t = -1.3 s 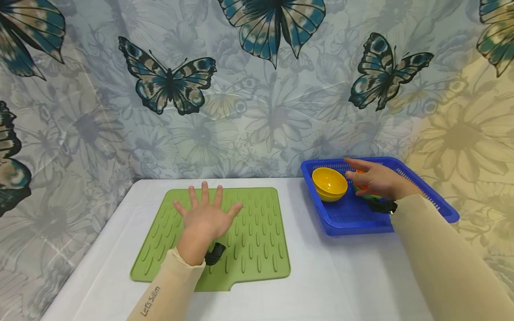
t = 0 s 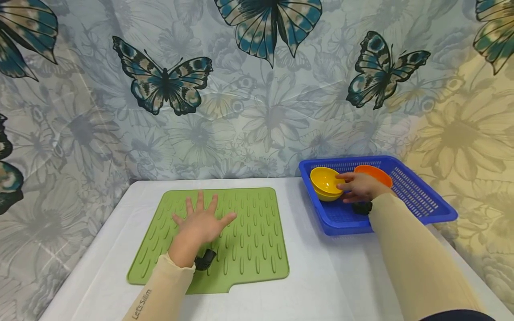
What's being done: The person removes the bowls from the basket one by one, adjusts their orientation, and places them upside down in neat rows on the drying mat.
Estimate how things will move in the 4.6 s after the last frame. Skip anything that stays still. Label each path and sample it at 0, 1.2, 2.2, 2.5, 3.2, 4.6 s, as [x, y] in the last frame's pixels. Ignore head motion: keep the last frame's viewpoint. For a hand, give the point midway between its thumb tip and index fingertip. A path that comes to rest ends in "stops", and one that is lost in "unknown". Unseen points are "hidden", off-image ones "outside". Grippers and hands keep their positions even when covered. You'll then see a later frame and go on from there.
golden yellow plastic bowl: [326, 181] [330, 178] [331, 174] [321, 178] [285, 197] [264, 201]
left hand: [232, 202] [232, 203] [242, 188] [247, 185] [264, 191] [255, 196]
right hand: [344, 182] [350, 178] [352, 173] [342, 177] [308, 194] [298, 186]

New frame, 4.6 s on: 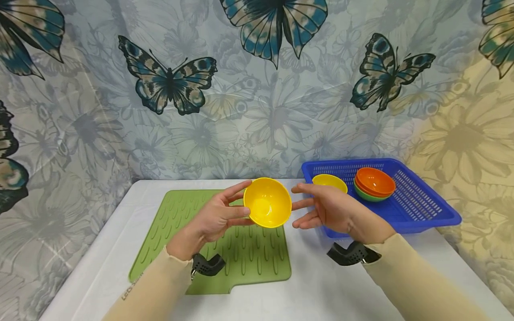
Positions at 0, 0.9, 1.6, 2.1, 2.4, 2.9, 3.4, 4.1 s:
golden yellow plastic bowl: [267, 202] [278, 211] [280, 228] [272, 226] [269, 225] [259, 225] [249, 224] [201, 207]
left hand: [259, 197] [277, 231] [275, 248] [275, 225] [266, 212] [258, 211] [248, 210] [198, 193]
right hand: [302, 188] [292, 201] [289, 214] [286, 212] [283, 209] [273, 211] [264, 211] [285, 193]

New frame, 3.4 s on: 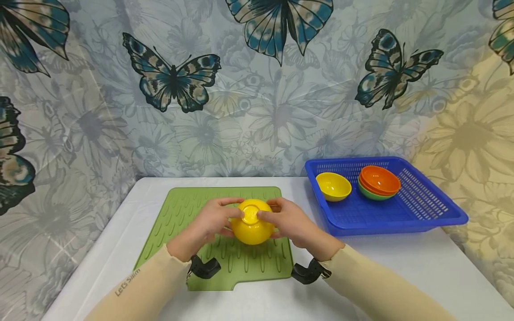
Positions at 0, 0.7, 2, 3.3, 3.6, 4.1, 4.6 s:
golden yellow plastic bowl: [252, 222] [205, 204] [188, 203] stops
left hand: [251, 208] [201, 191] [185, 193] [188, 200] stops
right hand: [267, 209] [289, 192] [361, 174] [356, 184] stops

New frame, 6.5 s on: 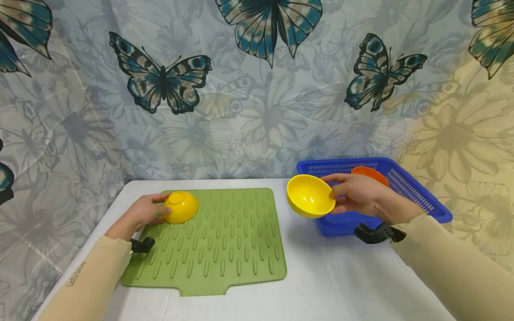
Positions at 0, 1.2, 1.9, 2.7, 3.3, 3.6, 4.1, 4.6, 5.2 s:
bright yellow plastic bowl: [311, 196] [281, 217] [275, 222] [272, 228] [282, 235] [283, 241] [280, 237] [278, 226] [274, 225]
left hand: [178, 203] [249, 203] [263, 213] [266, 221] [279, 253] [281, 260] [279, 251] [268, 212] [273, 212]
right hand: [332, 189] [302, 208] [297, 212] [305, 213] [299, 220] [293, 225] [295, 224] [295, 215] [290, 215]

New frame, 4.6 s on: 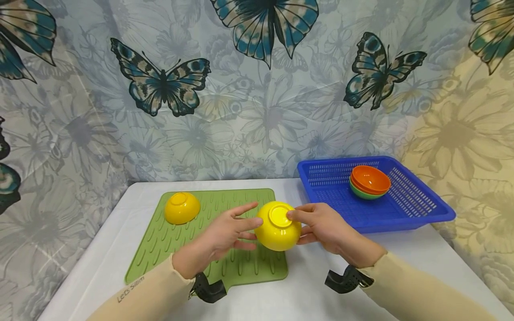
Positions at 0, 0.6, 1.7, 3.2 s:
bright yellow plastic bowl: [278, 226] [274, 225] [269, 222] [241, 208]
left hand: [267, 212] [272, 212] [267, 210] [239, 196]
right hand: [295, 214] [290, 215] [284, 213] [327, 180]

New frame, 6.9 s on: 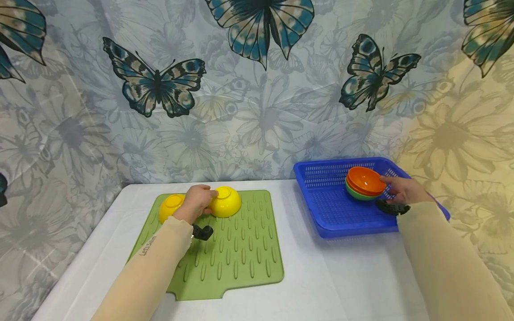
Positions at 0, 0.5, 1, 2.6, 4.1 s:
left hand: [219, 190] [223, 186] [233, 202] unknown

